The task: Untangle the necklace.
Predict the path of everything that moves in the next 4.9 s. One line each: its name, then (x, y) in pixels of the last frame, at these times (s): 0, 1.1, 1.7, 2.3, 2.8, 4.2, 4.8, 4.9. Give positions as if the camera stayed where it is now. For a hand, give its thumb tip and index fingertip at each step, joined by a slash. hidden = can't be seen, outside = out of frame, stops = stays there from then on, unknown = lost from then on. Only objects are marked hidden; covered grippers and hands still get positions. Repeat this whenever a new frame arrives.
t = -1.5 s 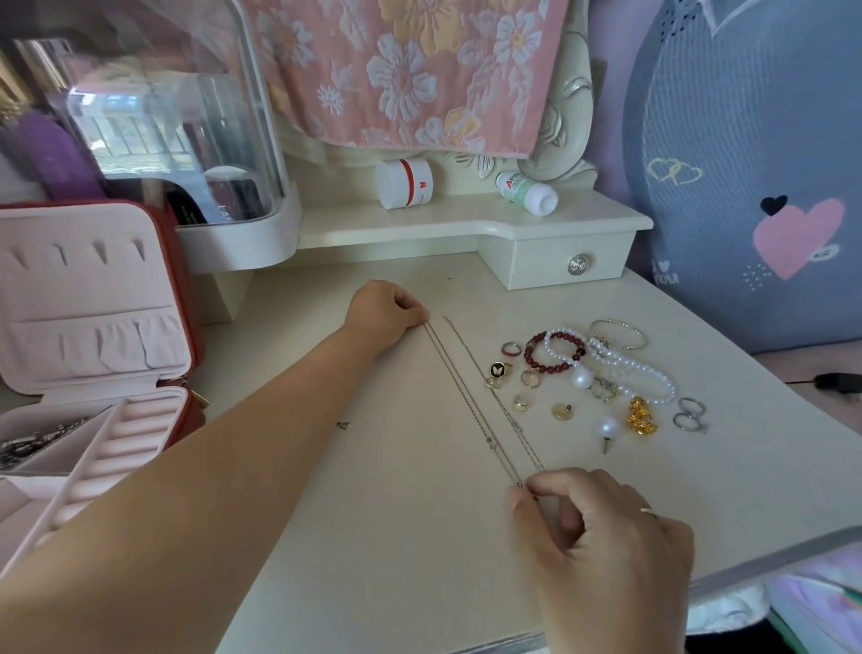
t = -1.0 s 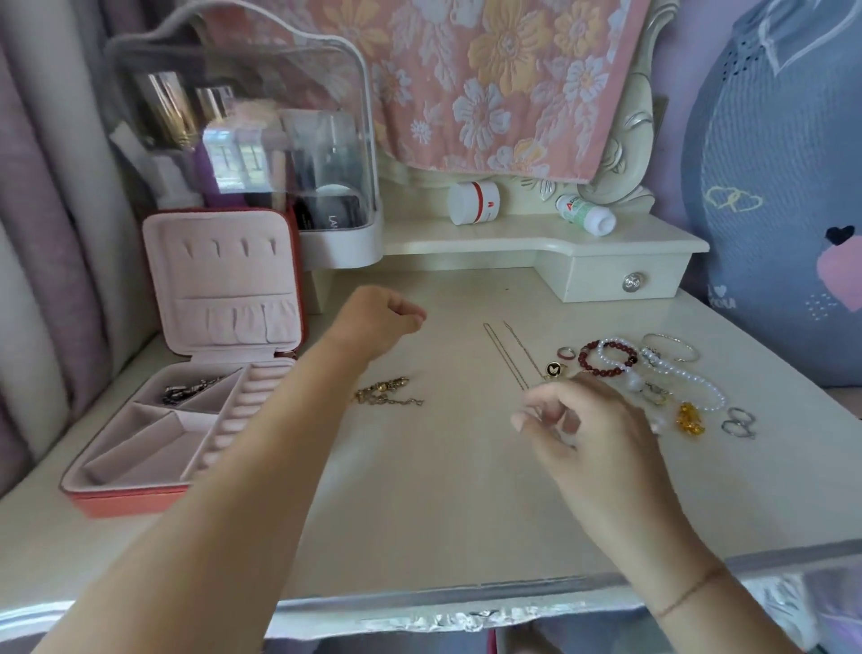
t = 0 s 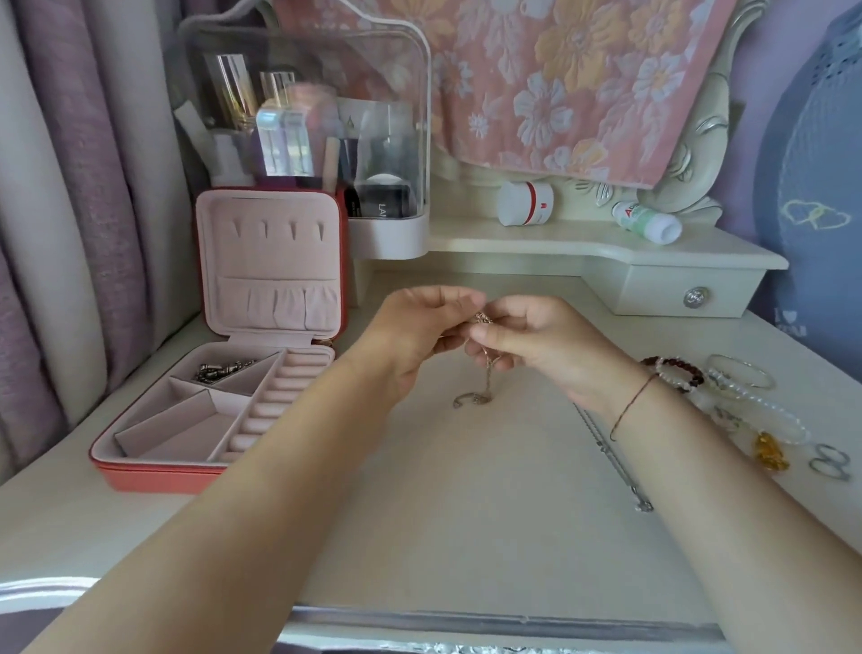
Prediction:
tangled gold necklace with beads: (485, 344) (518, 321) (539, 318) (523, 320) (513, 321) (500, 330) (488, 331) (486, 328)
left hand: (483, 300)/(486, 303) (518, 324)/(522, 327) (493, 323)/(498, 316) (520, 323)/(524, 314) (505, 315)/(509, 317) (504, 299)/(503, 322) (496, 285)/(497, 331) (492, 280)/(492, 326)
right hand: (472, 329)/(465, 329) (516, 270)/(514, 274) (531, 259)/(536, 275) (513, 273)/(520, 281) (506, 278)/(515, 287) (499, 306)/(491, 305) (500, 299)/(504, 311) (502, 299)/(509, 309)

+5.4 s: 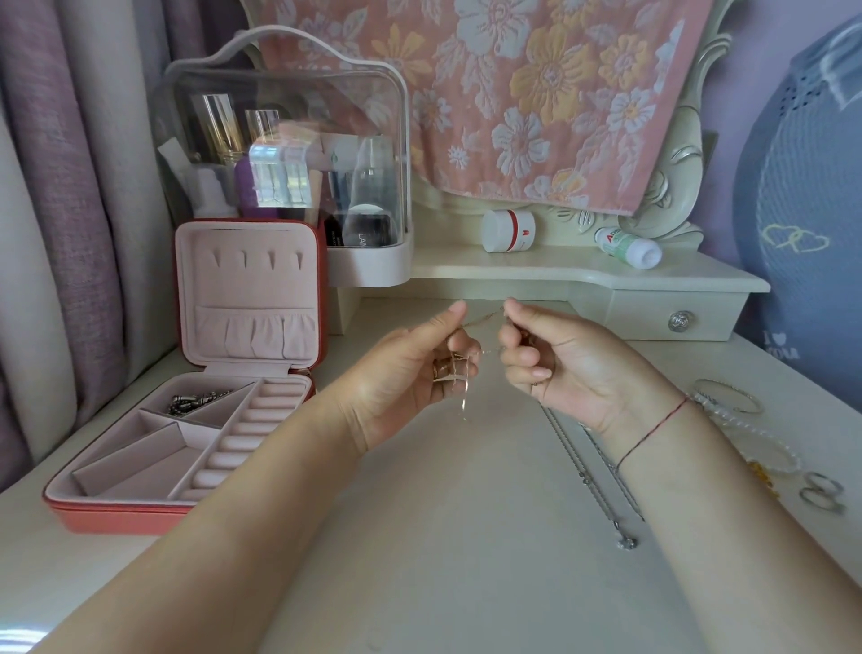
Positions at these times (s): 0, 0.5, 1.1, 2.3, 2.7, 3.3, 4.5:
tangled gold necklace with beads: (466, 344) (467, 324) (480, 328) (511, 365) (455, 356) (479, 365) (487, 344)
left hand: (467, 305)/(454, 346) (403, 293)/(401, 316) (450, 324)/(449, 350) (490, 354)/(491, 360) (462, 348)/(473, 348) (490, 345)/(481, 362) (464, 324)/(477, 352)
right hand: (502, 305)/(508, 319) (505, 311)/(507, 331) (511, 304)/(509, 312) (481, 328)/(483, 339) (474, 332)/(480, 346) (479, 333)/(480, 338) (505, 298)/(497, 315)

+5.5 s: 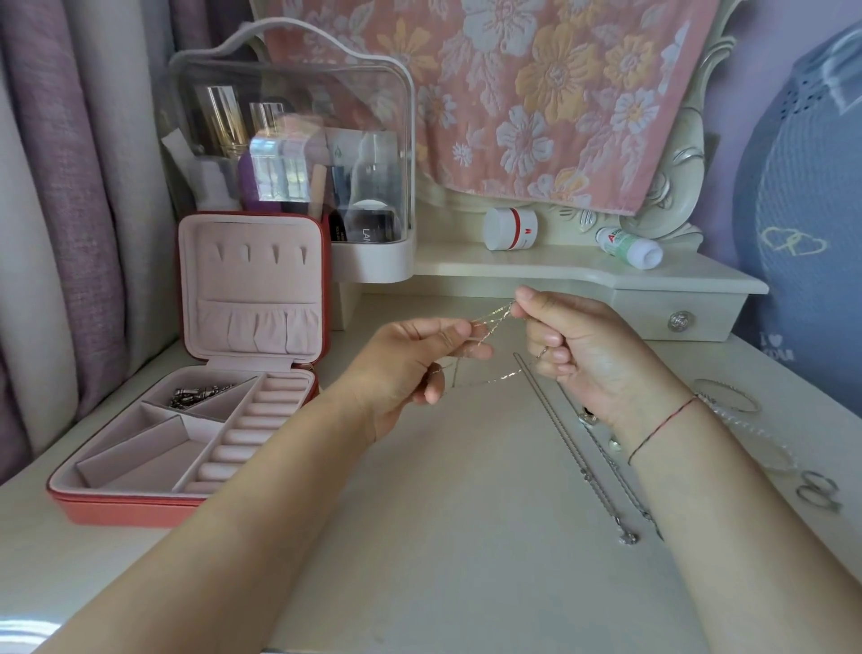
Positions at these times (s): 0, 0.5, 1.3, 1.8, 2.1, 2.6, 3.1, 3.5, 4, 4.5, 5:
tangled gold necklace with beads: (485, 330) (510, 362) (489, 362) (488, 329) (504, 340) (492, 355) (495, 362) (488, 367) (504, 347) stops
left hand: (467, 323)/(483, 332) (430, 288)/(439, 312) (425, 291)/(440, 308) (448, 309)/(433, 329) (470, 321)/(461, 335) (493, 335)/(492, 337) (488, 333)/(494, 338) (490, 333)/(495, 332) (479, 330)/(478, 345) (443, 289)/(419, 326) (422, 290)/(400, 320)
right hand: (515, 289)/(513, 314) (506, 293)/(512, 330) (494, 340)/(493, 350) (511, 302)/(504, 311) (509, 303)/(503, 309) (496, 315)/(494, 322) (491, 317)/(498, 331) (489, 318)/(501, 334) (512, 300)/(527, 325) (520, 291)/(558, 334) (513, 308)/(515, 334)

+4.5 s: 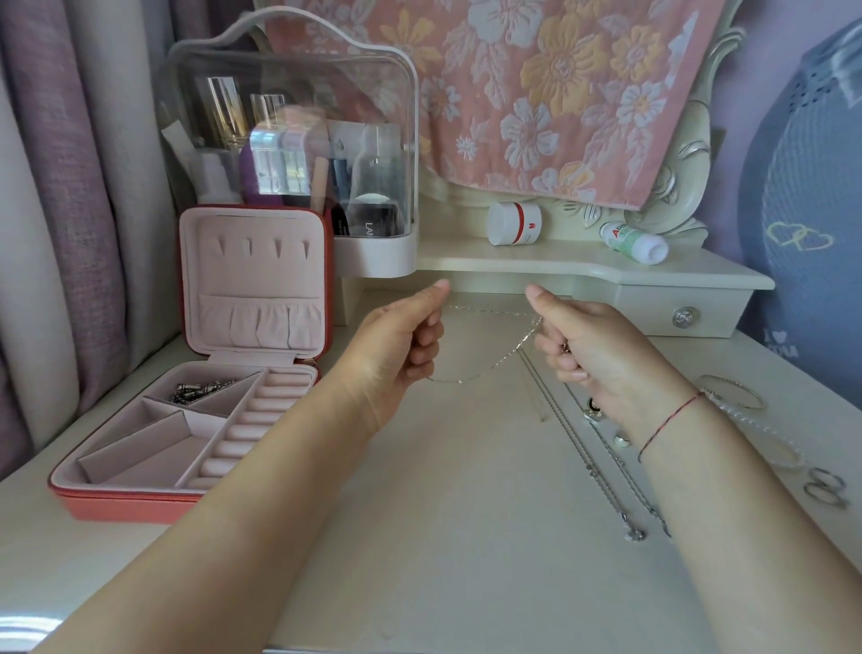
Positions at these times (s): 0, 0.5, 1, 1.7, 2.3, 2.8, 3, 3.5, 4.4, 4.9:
tangled gold necklace with beads: (512, 344) (506, 342) (499, 339) (508, 349) (501, 342) (498, 364) (505, 376) (502, 376) (491, 357) (483, 353)
left hand: (448, 284)/(424, 320) (427, 285)/(404, 315) (424, 297)/(402, 322) (462, 312)/(465, 346) (442, 343)/(449, 366) (432, 357)/(439, 365) (452, 366)/(459, 371) (495, 357)/(498, 369) (483, 336)/(499, 359) (481, 314)/(481, 346)
right hand: (526, 286)/(564, 330) (518, 302)/(520, 330) (517, 322)/(529, 329) (515, 306)/(495, 321) (558, 306)/(547, 265) (514, 329)/(519, 269) (503, 316)/(488, 301) (489, 311)/(481, 336) (495, 320)/(492, 348) (490, 331)/(469, 348)

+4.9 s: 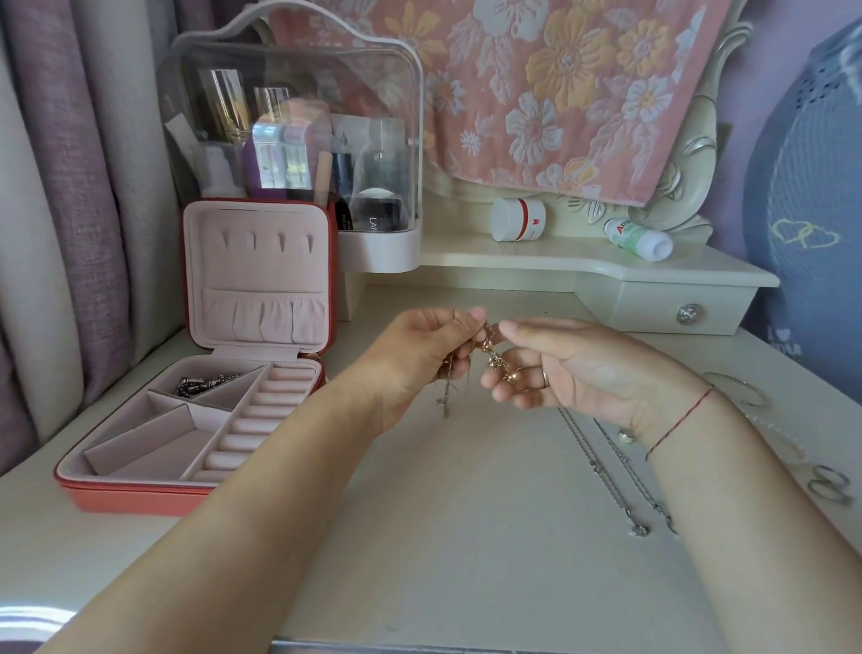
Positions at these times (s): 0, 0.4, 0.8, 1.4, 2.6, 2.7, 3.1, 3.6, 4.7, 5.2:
left hand: (486, 310)/(486, 341) (490, 335)/(494, 341) (483, 325)/(485, 325) (466, 307)/(495, 310) (492, 326)/(493, 332) (490, 328)/(498, 335) (487, 329)/(491, 333) (480, 329)/(491, 333) (486, 318)/(488, 320) (480, 305)/(494, 291)
right hand: (495, 326)/(474, 343) (499, 329)/(510, 330) (508, 333)/(513, 325) (504, 311)/(498, 306) (493, 322)/(490, 315) (494, 321)/(491, 315) (494, 319)/(489, 311) (488, 325)/(494, 312) (484, 334)/(482, 335) (486, 329)/(487, 332)

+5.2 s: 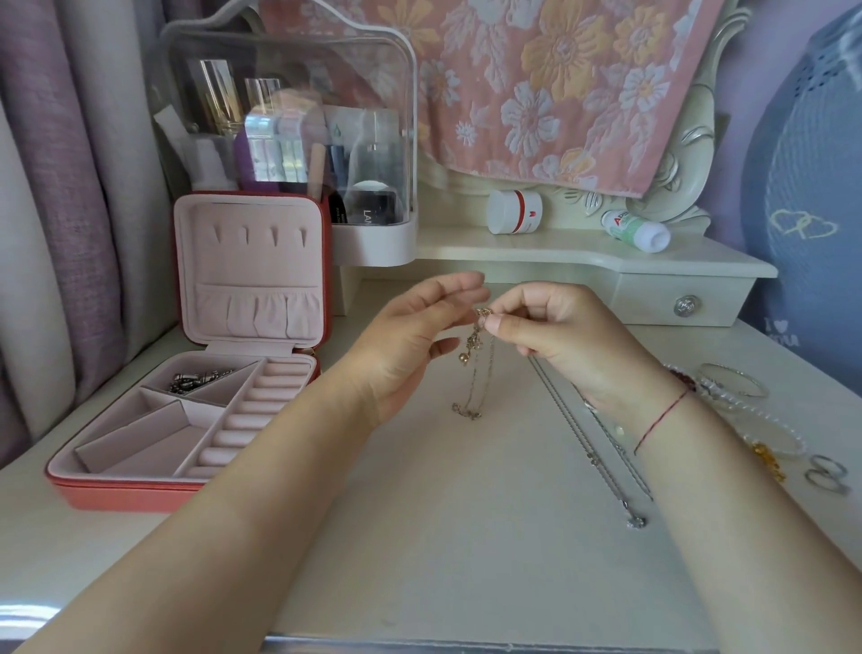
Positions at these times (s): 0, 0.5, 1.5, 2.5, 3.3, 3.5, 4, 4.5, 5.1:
tangled gold necklace with beads: (475, 342) (481, 355) (477, 359) (490, 365) (487, 358) (488, 348) (492, 341) (481, 336) (480, 330)
left hand: (476, 298)/(490, 283) (488, 326)/(489, 321) (483, 326)/(490, 327) (495, 335)/(501, 328) (479, 334)/(489, 335) (476, 331)/(482, 332) (487, 321)/(497, 329) (483, 313)/(492, 318) (477, 307)/(483, 312)
right hand: (482, 322)/(483, 325) (488, 321)/(489, 324) (493, 323)/(493, 329) (501, 339)/(502, 346) (503, 341)/(512, 349) (499, 333)/(508, 337) (507, 332)/(514, 334) (505, 335)/(501, 332) (489, 318)/(484, 318)

